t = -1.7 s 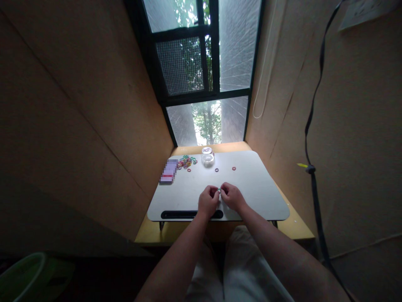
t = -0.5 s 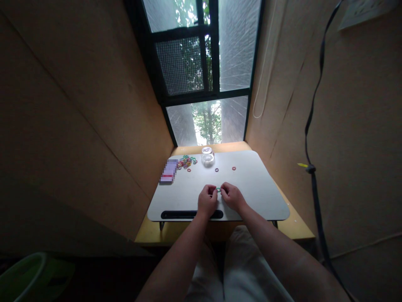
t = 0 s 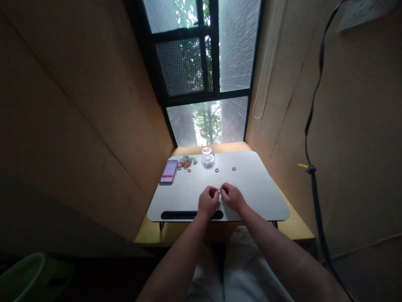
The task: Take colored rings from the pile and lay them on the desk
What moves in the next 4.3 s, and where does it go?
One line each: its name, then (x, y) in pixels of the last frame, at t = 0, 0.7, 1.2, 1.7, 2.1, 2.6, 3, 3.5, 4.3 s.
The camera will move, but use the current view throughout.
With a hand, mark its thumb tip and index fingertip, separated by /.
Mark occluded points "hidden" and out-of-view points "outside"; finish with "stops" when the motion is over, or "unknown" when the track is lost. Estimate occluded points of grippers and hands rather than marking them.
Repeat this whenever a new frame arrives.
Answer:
small green ring: (220, 190) (219, 191) (219, 190) (219, 188) (226, 183) (247, 176) (248, 171) (250, 169) (250, 167)
right hand: (222, 190)/(221, 193) (222, 190)/(222, 193) (222, 190)/(222, 193) (223, 189)/(223, 192) (229, 184)/(228, 187) (250, 174)/(251, 176) (251, 171)/(253, 173) (252, 168)/(254, 170) (254, 167)/(255, 169)

